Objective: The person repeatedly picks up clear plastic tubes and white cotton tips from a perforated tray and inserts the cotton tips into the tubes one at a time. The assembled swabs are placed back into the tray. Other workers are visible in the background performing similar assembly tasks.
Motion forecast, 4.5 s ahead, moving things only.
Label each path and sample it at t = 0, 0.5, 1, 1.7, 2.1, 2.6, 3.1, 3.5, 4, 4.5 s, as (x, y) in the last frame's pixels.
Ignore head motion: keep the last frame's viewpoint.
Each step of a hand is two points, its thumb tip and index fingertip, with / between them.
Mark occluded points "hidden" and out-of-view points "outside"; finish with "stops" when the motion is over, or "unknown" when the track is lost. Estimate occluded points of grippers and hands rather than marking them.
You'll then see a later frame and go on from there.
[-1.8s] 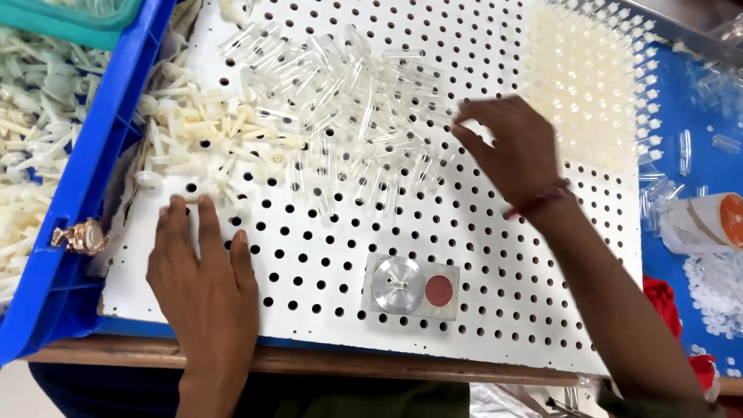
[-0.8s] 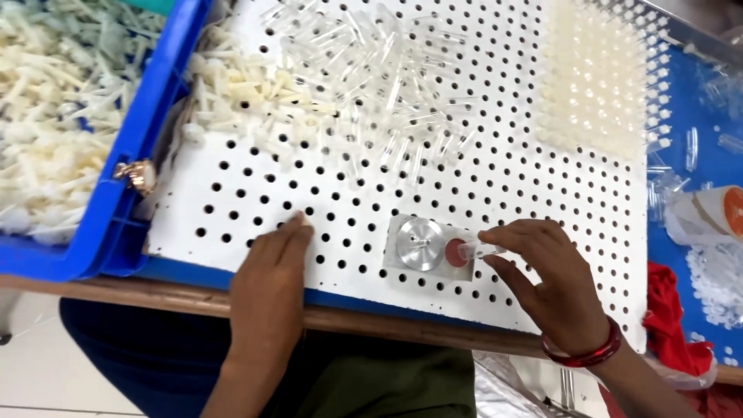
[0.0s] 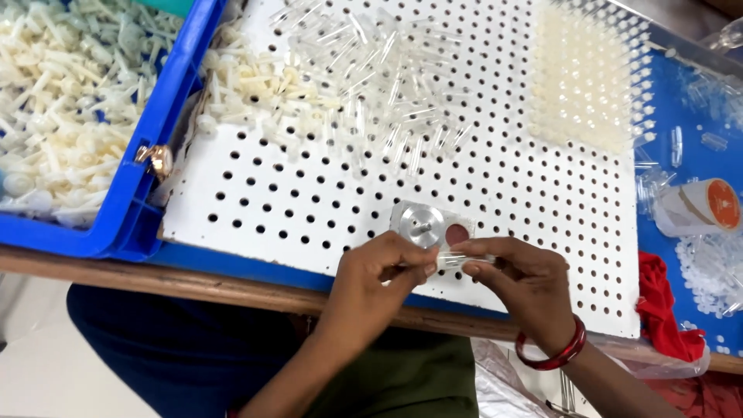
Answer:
clear plastic tube: (462, 259) (616, 141) hidden hidden hidden hidden hidden hidden hidden hidden
clear plastic tube: hidden hidden hidden (464, 233) (489, 243) (470, 246) (609, 142) hidden hidden hidden
white swab tip: hidden hidden hidden (338, 225) (439, 250) (451, 249) hidden hidden hidden hidden
clear plastic tube: hidden hidden hidden hidden hidden hidden hidden (447, 136) (468, 236) (480, 278)
white swab tip: hidden hidden hidden hidden hidden hidden (298, 115) (288, 143) (363, 206) (447, 276)
left hand: (430, 275)/(438, 261) (295, 166)/(287, 126) (304, 159)/(294, 140) (318, 254)/(332, 225) (421, 263)/(426, 243) (435, 269)/(447, 252) (304, 134)/(293, 99) (296, 150)/(287, 143) (304, 259)/(311, 237) (428, 287)/(432, 271)
right hand: (471, 265)/(471, 246) (599, 139)/(610, 138) (477, 106)/(476, 83) (470, 249)/(463, 222) (489, 264)/(488, 238) (479, 252)/(471, 236) (596, 145)/(608, 142) (466, 145)/(458, 129) (469, 251)/(469, 223) (488, 283)/(481, 265)

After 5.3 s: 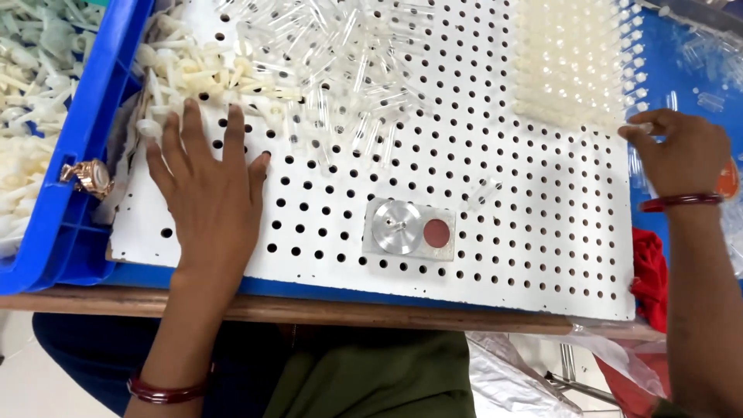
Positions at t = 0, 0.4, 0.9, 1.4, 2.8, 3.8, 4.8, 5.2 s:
clear plastic tube: (482, 194) (482, 194) (471, 216) (457, 232) (634, 132) hidden hidden hidden
white swab tip: hidden hidden (280, 208) (351, 240) hidden hidden hidden hidden
clear plastic tube: hidden hidden hidden hidden hidden (440, 230) (618, 164) (654, 132)
white swab tip: hidden hidden hidden hidden hidden (316, 210) (572, 148) (637, 133)
left hand: (263, 159)/(234, 109) (242, 155)/(237, 138) (277, 216)/(269, 207) (338, 265)/(345, 247) (293, 138)/(270, 98) (310, 217)/(310, 201) (328, 180)/(310, 147) (257, 134)/(242, 104)
right hand: (624, 132)/(638, 128) (593, 128)/(605, 124) (475, 226)/(472, 193) (453, 250)/(452, 219) (621, 127)/(634, 118) (454, 251)/(444, 220) (603, 178)/(612, 168) (641, 139)/(651, 138)

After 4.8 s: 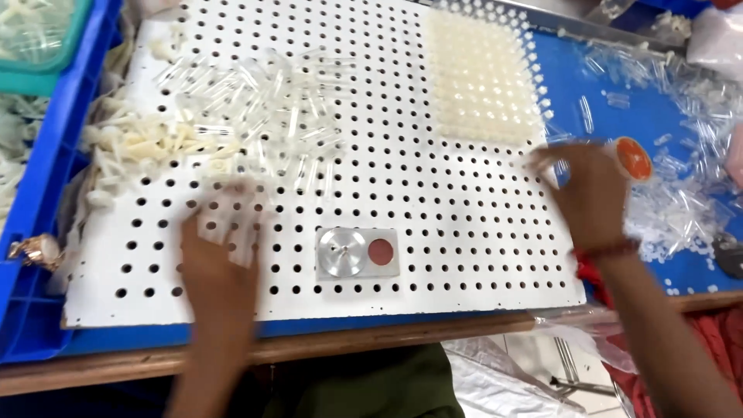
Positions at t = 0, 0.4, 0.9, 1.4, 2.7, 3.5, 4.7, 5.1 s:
clear plastic tube: (534, 163) (569, 128) hidden hidden hidden hidden hidden hidden
white swab tip: (498, 155) (556, 131) hidden hidden hidden hidden hidden hidden
clear plastic tube: hidden hidden hidden (334, 121) (412, 261) (482, 143) hidden hidden
white swab tip: hidden hidden hidden (188, 207) (352, 284) hidden hidden hidden
clear plastic tube: hidden hidden hidden hidden (426, 162) (426, 162) (393, 261) (420, 274)
left hand: (269, 223)/(248, 197) (200, 194)/(183, 170) (191, 204)/(185, 183) (210, 205)/(180, 195) (336, 302)/(336, 283) (232, 204)/(189, 170) (207, 278)/(190, 254) (353, 310)/(333, 307)
right hand: (526, 177)/(530, 167) (560, 135)/(569, 133) (378, 114)/(371, 97) (343, 119)/(331, 107) (417, 273)/(410, 251) (468, 160)/(468, 142) (400, 277)/(388, 248) (424, 286)/(413, 262)

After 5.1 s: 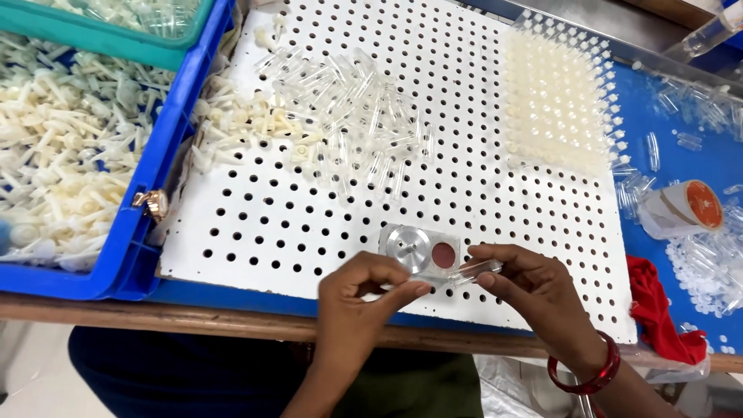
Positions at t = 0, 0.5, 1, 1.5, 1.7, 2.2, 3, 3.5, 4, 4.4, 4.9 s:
clear plastic tube: (476, 271) (456, 271) (441, 267) hidden hidden hidden hidden hidden hidden hidden hidden
clear plastic tube: hidden hidden hidden (436, 137) (436, 137) (451, 248) (433, 279) (560, 161) hidden hidden hidden
white swab tip: hidden hidden hidden hidden hidden (289, 164) (413, 281) hidden hidden hidden hidden
left hand: (418, 288)/(399, 283) (420, 289)/(423, 274) (416, 278)/(425, 264) (296, 180)/(298, 150) (295, 179)/(298, 154) (286, 182)/(289, 164) (404, 289)/(411, 276) (293, 163)/(272, 126) (277, 170)/(272, 148) (274, 175)/(271, 148) (276, 173)/(276, 159)
right hand: (483, 279)/(472, 257) (466, 279)/(458, 261) (467, 261)/(458, 249) (520, 156)/(526, 147) (440, 141)/(442, 127) (461, 256)/(457, 233) (443, 280)/(438, 266) (551, 163)/(556, 159) (437, 132)/(436, 121) (415, 134)/(419, 100) (457, 188)/(461, 167)

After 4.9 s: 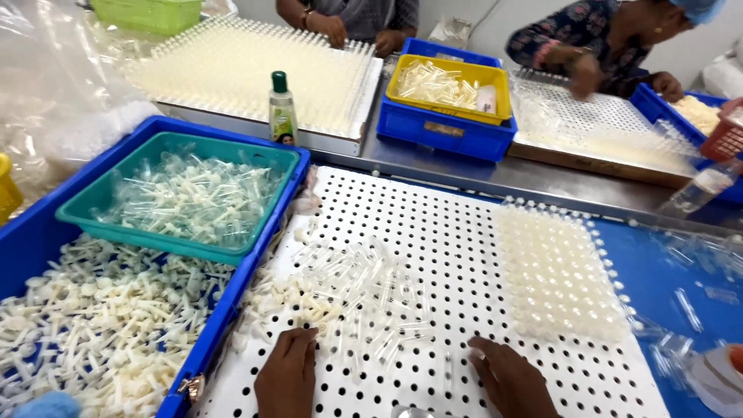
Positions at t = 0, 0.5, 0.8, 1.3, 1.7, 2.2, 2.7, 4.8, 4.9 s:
clear plastic tube: (474, 352) (484, 352) (483, 357) (484, 357) (486, 362) outside outside hidden hidden
white swab tip: hidden hidden hidden hidden (311, 338) outside outside hidden hidden
left hand: (311, 348)/(312, 335) (311, 344)/(312, 332) (310, 345)/(312, 332) (310, 345)/(310, 332) (307, 344)/(307, 335) outside outside (339, 383)/(334, 372) (341, 375)/(338, 365)
right hand: (482, 355)/(482, 334) (479, 358)/(483, 349) (479, 362)/(483, 353) (477, 364)/(481, 349) (482, 370)/(482, 356) outside outside unknown

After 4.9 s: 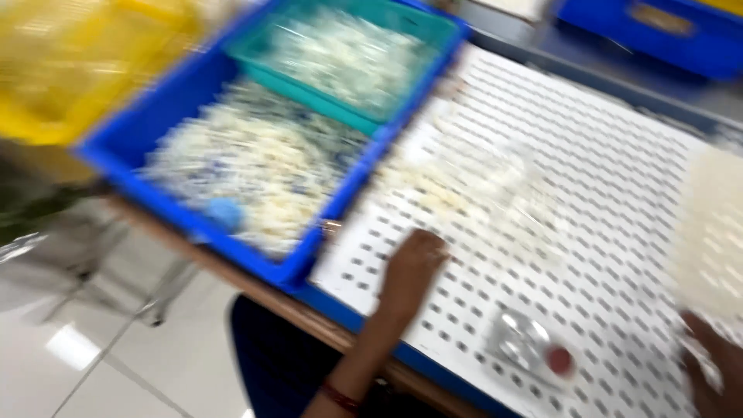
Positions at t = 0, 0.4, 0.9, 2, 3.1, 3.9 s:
clear plastic tube: hidden (648, 349) (570, 351) outside hidden hidden
white swab tip: (441, 253) (456, 250) (464, 331) hidden hidden hidden
clear plastic tube: hidden hidden hidden hidden (594, 358) (582, 375)
white swab tip: hidden hidden hidden hidden (438, 242) (556, 363)
left hand: (443, 259)/(442, 249) (450, 257)/(450, 251) (449, 345)/(465, 328) (461, 237)/(452, 200) (450, 243)/(449, 233) (535, 365)/(543, 351)

